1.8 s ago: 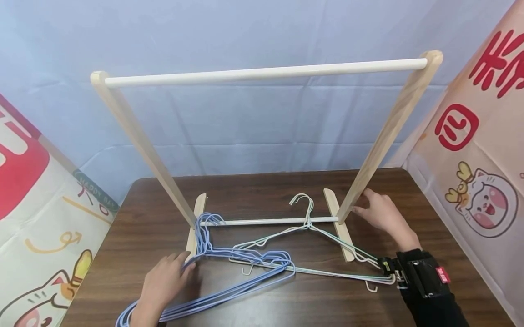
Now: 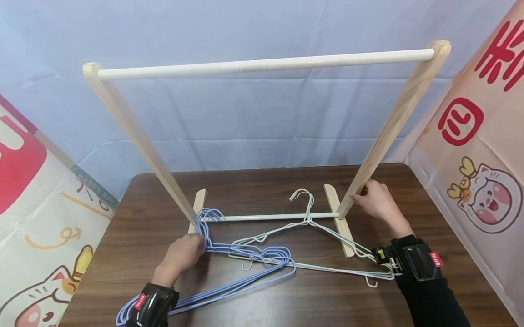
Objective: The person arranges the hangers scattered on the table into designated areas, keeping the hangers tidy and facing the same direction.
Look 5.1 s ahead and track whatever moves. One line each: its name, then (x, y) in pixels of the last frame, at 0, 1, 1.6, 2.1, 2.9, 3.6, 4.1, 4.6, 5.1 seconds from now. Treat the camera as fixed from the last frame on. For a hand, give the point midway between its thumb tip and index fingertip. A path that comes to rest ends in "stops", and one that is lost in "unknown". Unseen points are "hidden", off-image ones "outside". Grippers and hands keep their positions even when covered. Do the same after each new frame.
blue wire hanger: (210, 271) (209, 271) (212, 271) (215, 266) (206, 241) (200, 239) (198, 233) (191, 223) (193, 205)
left hand: (208, 251) (205, 252) (209, 255) (214, 251) (198, 229) (197, 231) (196, 227) (194, 215) (194, 200)

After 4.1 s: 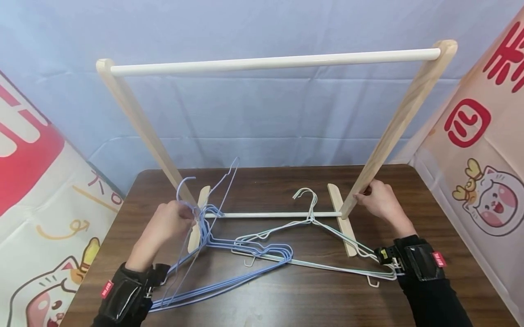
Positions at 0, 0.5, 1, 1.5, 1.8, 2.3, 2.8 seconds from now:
blue wire hanger: (202, 228) (196, 217) (198, 200) (208, 185) (210, 178) (213, 166) (222, 149)
left hand: (201, 222) (199, 210) (199, 195) (205, 182) (208, 176) (213, 162) (219, 144)

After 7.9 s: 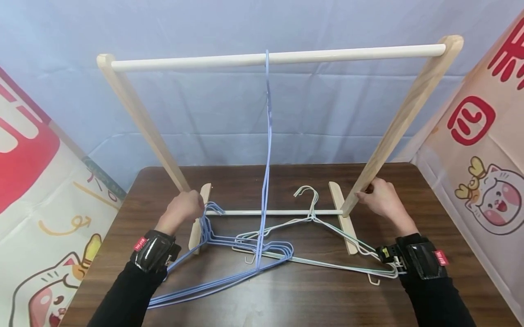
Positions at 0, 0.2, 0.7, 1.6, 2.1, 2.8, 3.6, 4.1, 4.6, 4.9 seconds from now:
blue wire hanger: (208, 265) (208, 265) (208, 265) (208, 265) (208, 265) (208, 263) (208, 257) (207, 253) (205, 248) (205, 246)
left hand: (205, 212) (201, 221) (203, 242) (202, 246) (204, 245) (202, 242) (201, 239) (200, 234) stops

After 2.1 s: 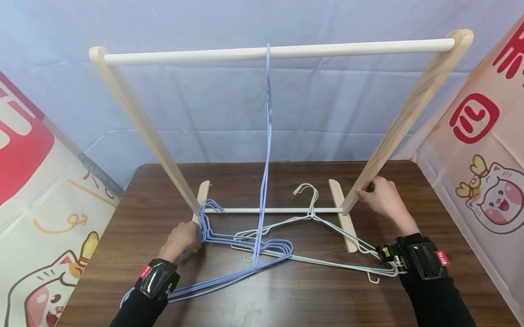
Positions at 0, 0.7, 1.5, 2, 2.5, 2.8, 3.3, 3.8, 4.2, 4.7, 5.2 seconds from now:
blue wire hanger: (207, 263) (206, 262) (207, 256) (205, 252) (204, 247) (204, 245) (204, 240) (203, 233) (203, 230) (204, 225) (204, 208)
left hand: (203, 243) (201, 240) (199, 237) (199, 233) (198, 232) (199, 231) (201, 227) (204, 219) (205, 215) (207, 210) (206, 197)

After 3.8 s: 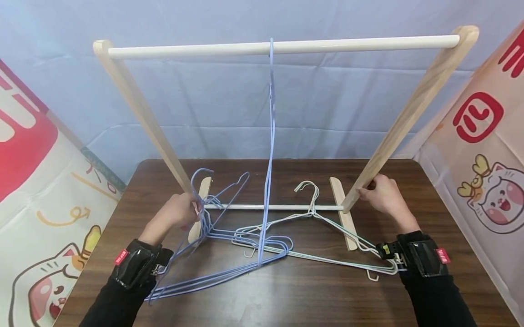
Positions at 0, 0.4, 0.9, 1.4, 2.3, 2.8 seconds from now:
blue wire hanger: (204, 229) (204, 226) (205, 221) (206, 204) (215, 166) (222, 151)
left hand: (205, 215) (206, 211) (208, 206) (207, 193) (214, 156) (220, 143)

